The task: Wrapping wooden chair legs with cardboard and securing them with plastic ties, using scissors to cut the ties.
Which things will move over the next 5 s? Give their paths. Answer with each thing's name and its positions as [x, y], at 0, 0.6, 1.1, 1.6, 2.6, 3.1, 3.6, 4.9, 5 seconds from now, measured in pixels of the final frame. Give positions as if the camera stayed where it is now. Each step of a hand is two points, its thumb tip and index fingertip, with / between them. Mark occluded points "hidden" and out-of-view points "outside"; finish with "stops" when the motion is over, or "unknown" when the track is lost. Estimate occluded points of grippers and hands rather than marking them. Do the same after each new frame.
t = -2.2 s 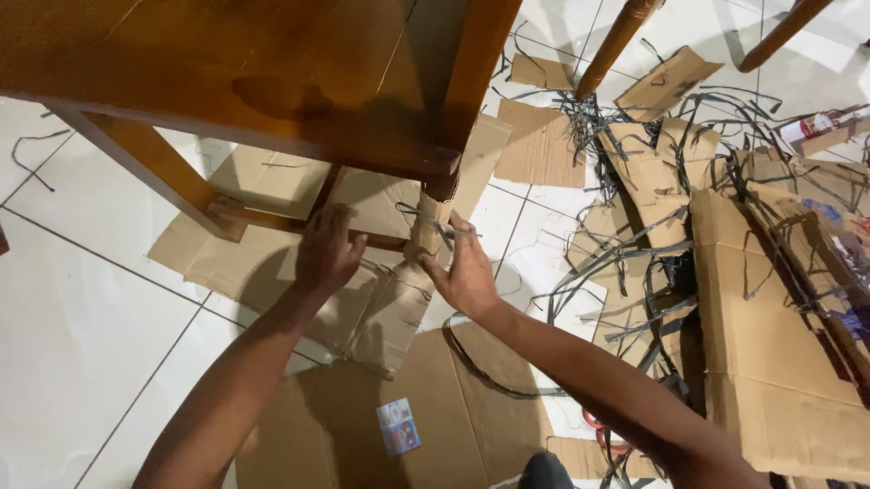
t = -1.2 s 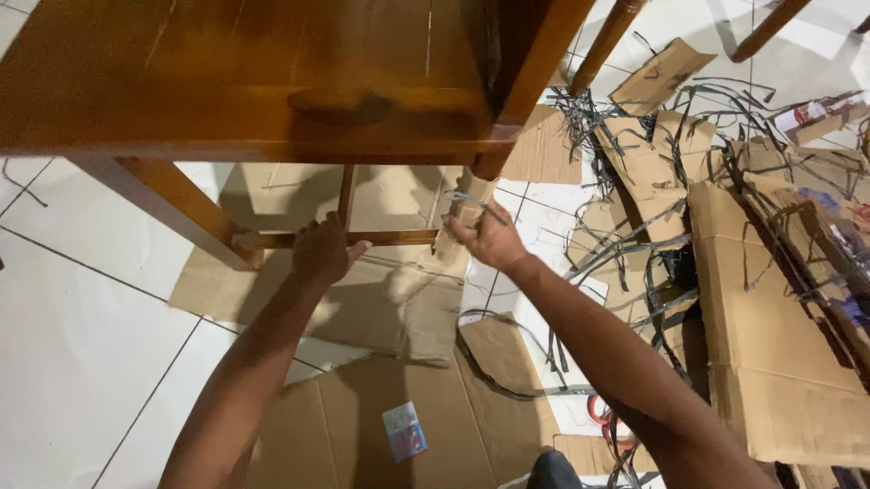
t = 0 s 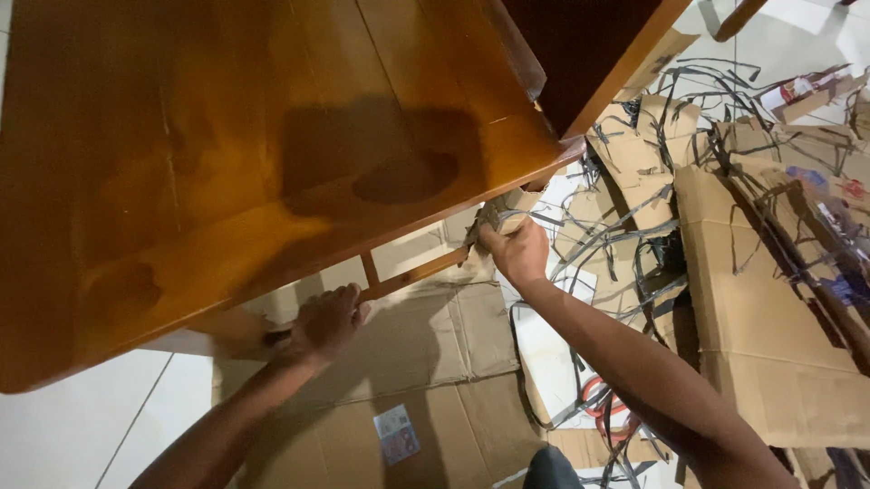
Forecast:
wooden chair: [292, 163] [275, 122] [383, 120] stops
long black plastic tie: [523, 380] [523, 380] [523, 380] [523, 380] [516, 342] [540, 347] [524, 333] [453, 407] [453, 407]
left hand: [366, 302]/[356, 300] [347, 271]/[337, 260] [407, 306]/[407, 300] [495, 346]/[485, 343] [488, 294]/[473, 302] [508, 359]/[509, 360] [525, 400]/[541, 384] [506, 334]/[515, 322] [514, 329]/[525, 320]
right hand: [485, 233]/[493, 230] [451, 200]/[465, 200] [494, 286]/[496, 279] [514, 403]/[506, 386] [651, 371]/[652, 377] [629, 381]/[637, 363] [576, 372]/[565, 356] [588, 299]/[587, 283] [578, 313]/[573, 295]

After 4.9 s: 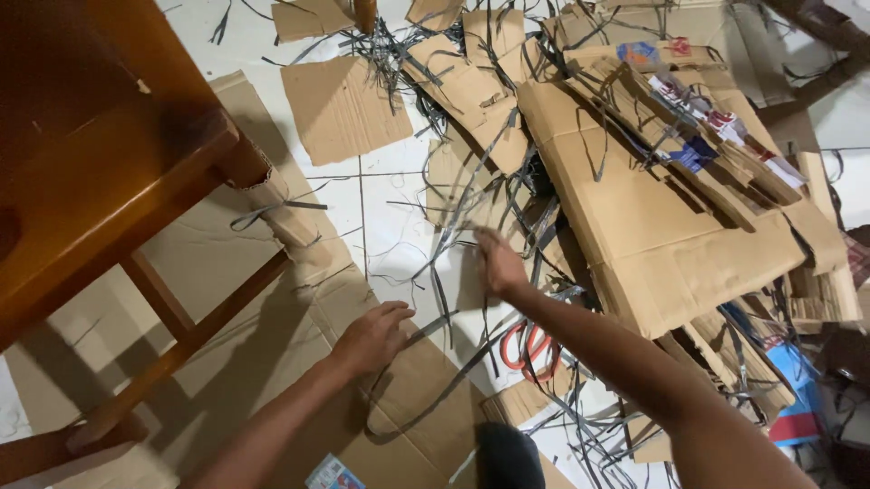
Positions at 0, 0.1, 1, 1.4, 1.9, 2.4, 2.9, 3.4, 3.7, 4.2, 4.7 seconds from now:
short black plastic tie: [446, 242] [442, 250] [331, 338] [334, 340] [397, 332] [408, 313] [456, 312] [583, 344] [577, 368] [580, 326] [584, 326]
left hand: [405, 333]/[412, 315] [408, 328]/[418, 312] [331, 311]/[340, 311] [316, 319]/[317, 322] [385, 335]/[381, 342] [407, 313]/[410, 315] [458, 307]/[459, 312] [587, 337]/[590, 338] [575, 378]/[587, 371] [576, 338]/[585, 320] [590, 338]/[598, 324]
right hand: [477, 256]/[473, 239] [470, 278]/[460, 260] [427, 355]/[428, 355] [423, 354]/[433, 352] [411, 349]/[417, 341] [485, 327]/[486, 324] [538, 323]/[536, 318] [616, 347]/[612, 339] [671, 354]/[666, 349] [687, 301]/[691, 293] [716, 229]/[716, 220]

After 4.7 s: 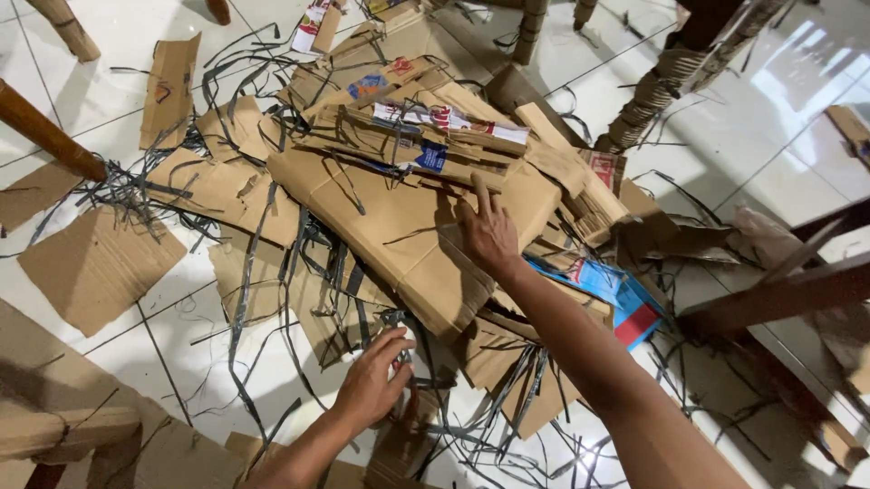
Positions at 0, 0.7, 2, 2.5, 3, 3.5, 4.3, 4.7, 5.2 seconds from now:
folded cardboard strip with blue print: [412, 153] [391, 229] [323, 384] [178, 460] outside outside outside outside outside
plain folded cardboard strip: [387, 168] [358, 237] [298, 342] [322, 334] stops
short black plastic tie: [402, 356] [357, 370] [300, 394] [235, 475] outside outside outside outside outside
left hand: [410, 365]/[416, 346] [370, 370]/[371, 352] [316, 395]/[316, 375] outside/[211, 477] outside outside outside outside outside
right hand: [462, 214]/[461, 205] [429, 296]/[416, 287] [335, 446]/[346, 430] outside/[281, 424] outside outside outside outside outside

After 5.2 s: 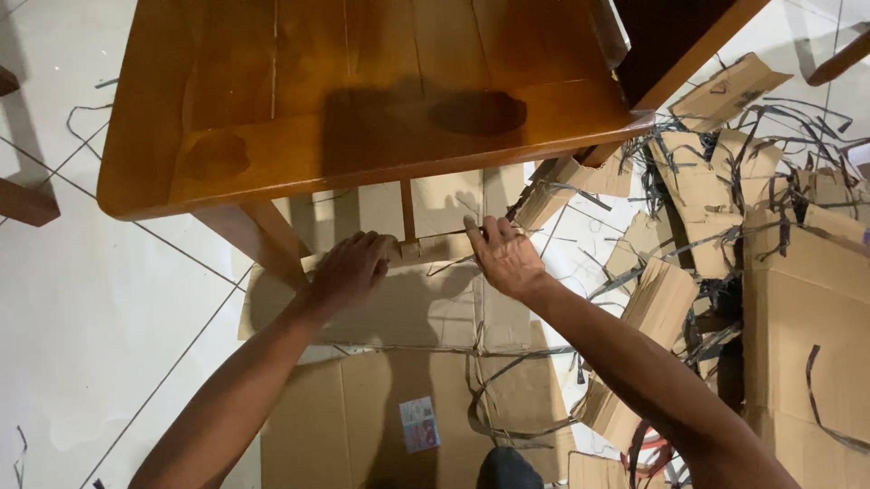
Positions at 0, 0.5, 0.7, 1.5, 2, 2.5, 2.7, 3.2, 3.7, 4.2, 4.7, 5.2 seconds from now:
short black plastic tie: [453, 262] [452, 253] hidden hidden hidden [443, 257] [440, 256] [417, 266] [425, 270] [439, 267] [444, 256] hidden
left hand: [386, 263]/[390, 245] [382, 267]/[383, 226] [378, 257]/[377, 241] [384, 262]/[378, 242] [386, 255]/[387, 246] [379, 266]/[384, 238] [380, 263]/[379, 242] [384, 257]/[376, 242] [398, 259]/[379, 250] [400, 256]/[389, 227] [394, 258]/[395, 224] [462, 265]/[443, 230]
right hand: [483, 258]/[472, 223] [476, 241]/[463, 209] [486, 248]/[483, 229] [485, 231]/[473, 205] [465, 244]/[450, 223] [465, 252]/[467, 240] [463, 249]/[474, 246] [451, 250]/[465, 236] [451, 251]/[450, 219] [453, 247]/[450, 214] [471, 254]/[484, 244] [459, 234]/[474, 240]

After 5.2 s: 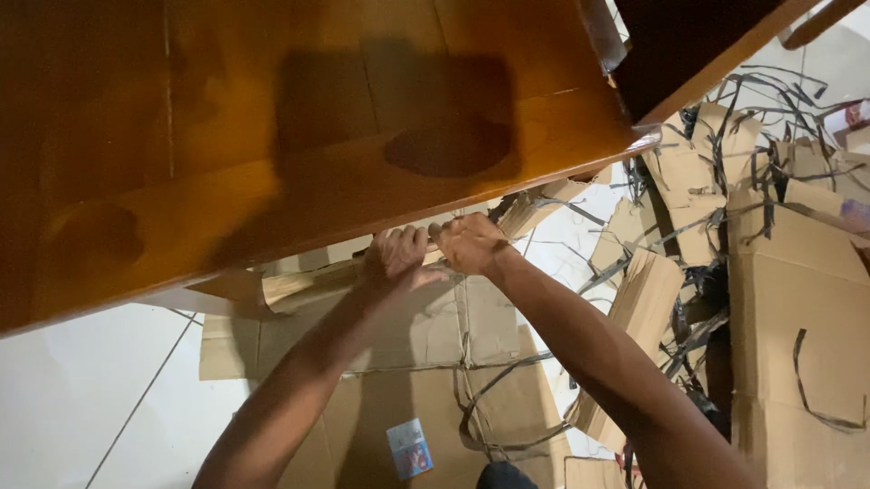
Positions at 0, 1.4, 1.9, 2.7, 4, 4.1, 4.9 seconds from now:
short black plastic tie: hidden [468, 276] [445, 290] [446, 280] [480, 259] [482, 260] [459, 357]
left hand: [442, 277]/[419, 242] [444, 255]/[423, 243] [442, 251]/[417, 240] [436, 255]/[426, 253] [453, 252]/[447, 228] [453, 251]/[448, 228] [451, 272]/[442, 253]
right hand: [436, 249]/[453, 254] [477, 239]/[463, 258] [456, 222]/[454, 248] [449, 220]/[454, 230] [481, 268]/[485, 281] [488, 285]/[495, 288] [482, 340]/[474, 350]

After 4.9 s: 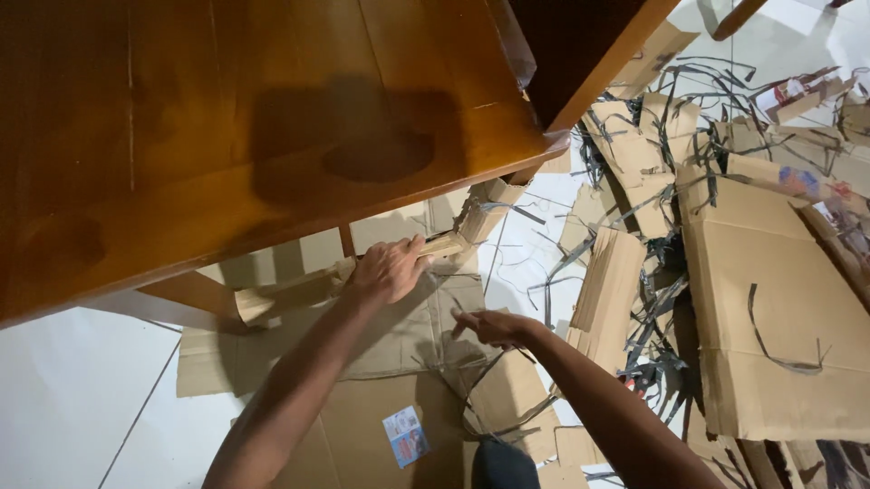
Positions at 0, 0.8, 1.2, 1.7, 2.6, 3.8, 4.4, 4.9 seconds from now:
short black plastic tie: [443, 340] [430, 303] [428, 297] [434, 277] [436, 259] [434, 256] [437, 253] [436, 249]
left hand: [428, 260]/[418, 245] [430, 257]/[413, 249] [428, 237]/[411, 238] [422, 240]/[412, 252] [429, 255]/[435, 251] [434, 259]/[426, 251] [429, 255]/[426, 251] [427, 249]/[425, 240]
right hand: [463, 321]/[457, 333] [427, 263]/[427, 271] [426, 262]/[433, 269] [434, 276]/[433, 284] [439, 268]/[434, 273] [434, 262]/[444, 269] [447, 255]/[442, 251] [439, 258]/[436, 255]

